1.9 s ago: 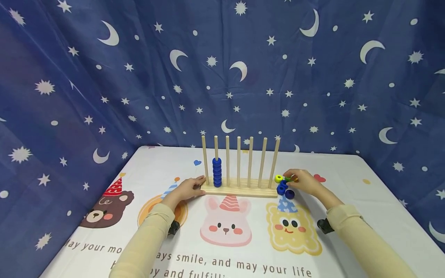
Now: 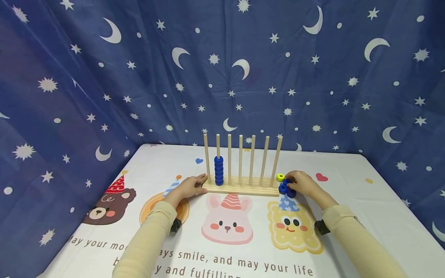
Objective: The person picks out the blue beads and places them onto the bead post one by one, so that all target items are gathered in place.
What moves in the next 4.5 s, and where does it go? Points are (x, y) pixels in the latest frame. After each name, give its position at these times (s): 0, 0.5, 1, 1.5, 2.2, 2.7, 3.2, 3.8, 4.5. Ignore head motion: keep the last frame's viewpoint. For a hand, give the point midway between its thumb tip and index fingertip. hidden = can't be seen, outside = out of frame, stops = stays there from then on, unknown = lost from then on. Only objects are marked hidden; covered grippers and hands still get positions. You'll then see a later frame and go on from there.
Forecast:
blue bead: (287, 182) (289, 183) (287, 184) (281, 184) (267, 188) (259, 184) (248, 174) (240, 163) (230, 143)
right hand: (285, 182) (287, 182) (284, 184) (278, 185) (265, 188) (257, 184) (247, 175) (239, 163) (228, 143)

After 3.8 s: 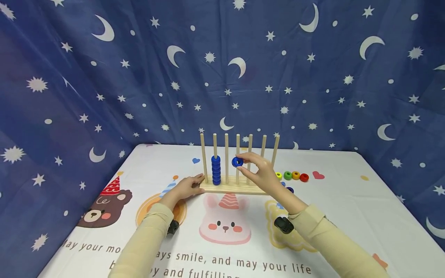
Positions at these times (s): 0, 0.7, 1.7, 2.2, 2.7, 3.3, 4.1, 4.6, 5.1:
blue bead: (237, 162) (227, 142) (216, 129) (215, 129) (214, 131) (215, 153) stops
right hand: (236, 162) (225, 142) (214, 130) (214, 130) (214, 130) (212, 131) (225, 130) (244, 137) (258, 154)

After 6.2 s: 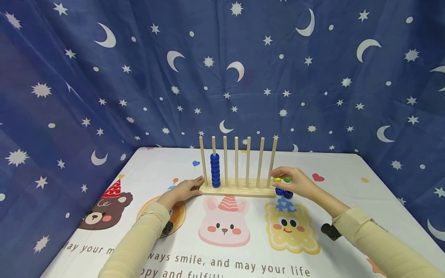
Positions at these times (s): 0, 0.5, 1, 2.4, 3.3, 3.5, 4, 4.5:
blue bead: (280, 191) (279, 189) (279, 189) (280, 190) (277, 190) (275, 190) (265, 190) (250, 185)
right hand: (270, 179) (277, 185) (277, 190) (278, 191) (275, 192) (273, 191) (263, 191) (249, 185)

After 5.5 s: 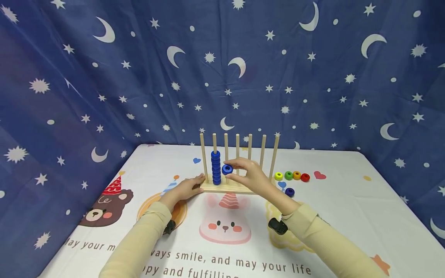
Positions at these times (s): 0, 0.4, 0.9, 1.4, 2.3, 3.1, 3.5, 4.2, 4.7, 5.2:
blue bead: (227, 170) (223, 165) (224, 160) (222, 154) (218, 143) (214, 131) (215, 128) (215, 130) (214, 131) (214, 146)
right hand: (225, 170) (221, 165) (222, 160) (221, 154) (218, 144) (213, 133) (213, 129) (213, 131) stops

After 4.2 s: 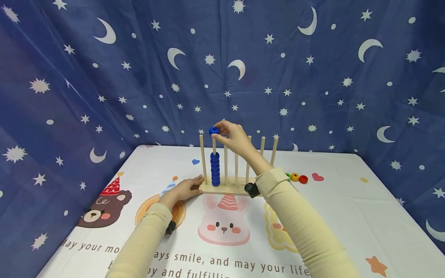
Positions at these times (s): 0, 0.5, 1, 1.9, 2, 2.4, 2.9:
blue bead: (214, 131) (213, 132) (214, 148) stops

